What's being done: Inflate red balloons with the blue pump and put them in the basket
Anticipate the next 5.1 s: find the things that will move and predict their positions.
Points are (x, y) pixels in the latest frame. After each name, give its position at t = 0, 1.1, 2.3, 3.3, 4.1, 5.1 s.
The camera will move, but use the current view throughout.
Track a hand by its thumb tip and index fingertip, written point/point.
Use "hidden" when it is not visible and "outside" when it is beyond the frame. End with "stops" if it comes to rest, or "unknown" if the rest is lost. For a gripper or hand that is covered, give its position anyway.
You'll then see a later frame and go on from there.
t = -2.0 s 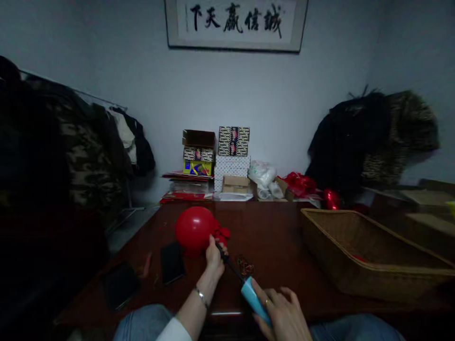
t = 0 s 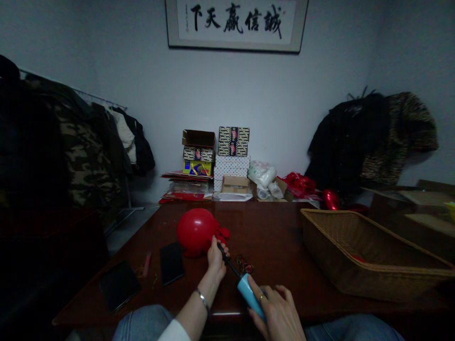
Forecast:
blue hand pump: (253, 298) (244, 282) (248, 287) (261, 305) (246, 284) (260, 305)
left hand: (214, 234)/(219, 243) (217, 233)/(220, 242) (223, 237)/(228, 247) (215, 232)/(218, 240) (219, 235)/(225, 245) (213, 231)/(218, 241)
right hand: (257, 309)/(248, 279) (248, 292)/(242, 265) (253, 296)/(246, 269) (266, 318)/(256, 286) (250, 292)/(243, 266) (265, 317)/(255, 285)

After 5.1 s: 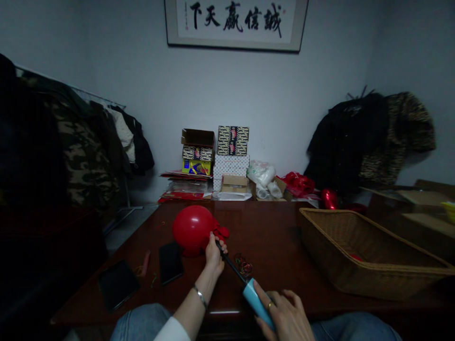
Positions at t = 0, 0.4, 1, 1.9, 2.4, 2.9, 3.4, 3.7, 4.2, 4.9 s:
red latex balloon: (193, 228) (197, 229) (198, 229) (195, 227) (202, 228) (202, 227) (199, 224) (199, 225) (203, 226) (199, 225)
blue hand pump: (259, 303) (252, 289) (242, 280) (257, 301) (241, 277) (243, 283) (255, 306) (251, 294) (240, 275) (255, 299)
right hand: (264, 315)/(254, 284) (255, 300)/(248, 272) (247, 288)/(240, 262) (262, 313)/(253, 282) (245, 287)/(239, 261) (246, 292)/(240, 265) (260, 317)/(252, 286) (255, 304)/(248, 275) (243, 284)/(238, 259) (259, 310)/(252, 279)

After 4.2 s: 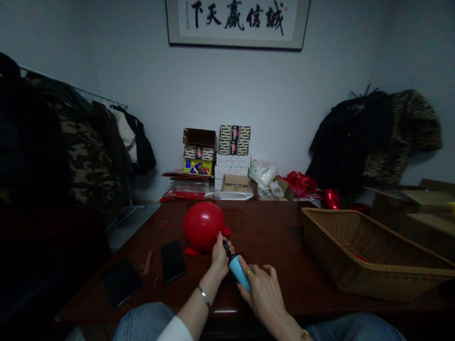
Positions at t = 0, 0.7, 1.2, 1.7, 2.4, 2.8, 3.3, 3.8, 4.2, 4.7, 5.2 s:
red latex balloon: (204, 225) (200, 224) (199, 225) (203, 227) (204, 224) (199, 225) (203, 226) (205, 226) (198, 225) (194, 225) (202, 227)
blue hand pump: (242, 275) (257, 298) (259, 298) (243, 277) (256, 299) (263, 308) (246, 280) (245, 281) (253, 295) (263, 309) (243, 278)
right hand: (245, 283)/(240, 258) (261, 309)/(254, 279) (262, 309)/(254, 279) (247, 285)/(241, 259) (262, 311)/(255, 279) (268, 321)/(259, 287) (250, 289)/(244, 262) (249, 290)/(243, 263) (257, 304)/(250, 273) (267, 321)/(258, 288) (247, 288)/(241, 261)

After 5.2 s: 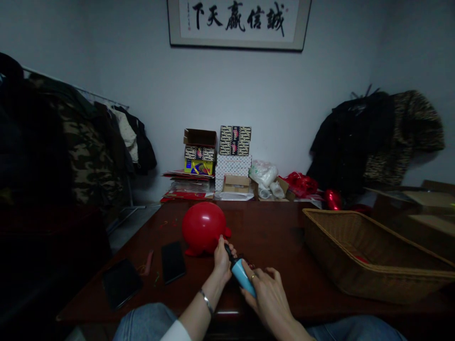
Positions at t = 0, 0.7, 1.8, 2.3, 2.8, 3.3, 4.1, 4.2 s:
red latex balloon: (203, 227) (202, 226) (198, 226) (199, 226) (202, 227) (227, 223) (244, 242) (242, 245)
blue hand pump: (245, 279) (247, 284) (292, 260) (293, 254) (295, 257) stops
left hand: (223, 234)/(226, 244) (224, 236)/(225, 244) (218, 236)/(219, 242) (218, 236)/(219, 243) (220, 234)/(220, 242) (233, 237)/(229, 248) (227, 236)/(233, 228) (228, 237)/(235, 228)
right hand: (248, 289)/(243, 262) (251, 295)/(245, 266) (292, 264)/(290, 250) (291, 257)/(290, 244) (266, 243)/(268, 227) (239, 244)/(233, 224) (234, 244)/(233, 222) (234, 245)/(234, 221)

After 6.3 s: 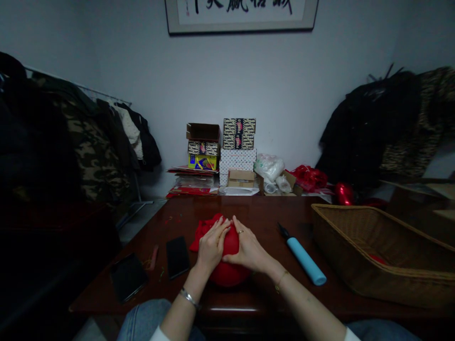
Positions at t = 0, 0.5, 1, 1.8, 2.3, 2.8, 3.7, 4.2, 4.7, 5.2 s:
small rubber band: hidden hidden hidden hidden hidden hidden hidden hidden (257, 247) (244, 231)
right hand: (225, 260)/(235, 216) (241, 243)/(242, 221) unknown

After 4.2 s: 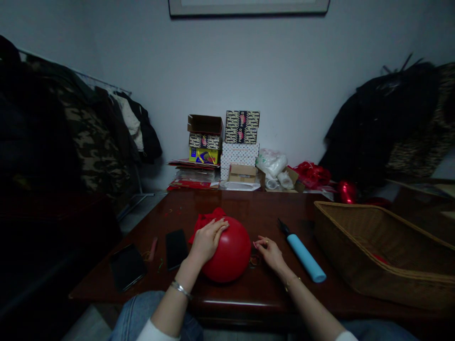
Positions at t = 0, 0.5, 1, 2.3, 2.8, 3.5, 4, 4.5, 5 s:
small rubber band: hidden (257, 242) (244, 227) (233, 228) (231, 225) hidden hidden hidden (226, 233)
left hand: (224, 228)/(230, 224) (225, 228)/(231, 224) (225, 229)/(232, 224) (227, 234)/(234, 228) (231, 236)/(237, 232) (227, 228)/(233, 218) (230, 236)/(231, 218) (228, 228)/(234, 223) (223, 233)/(230, 229)

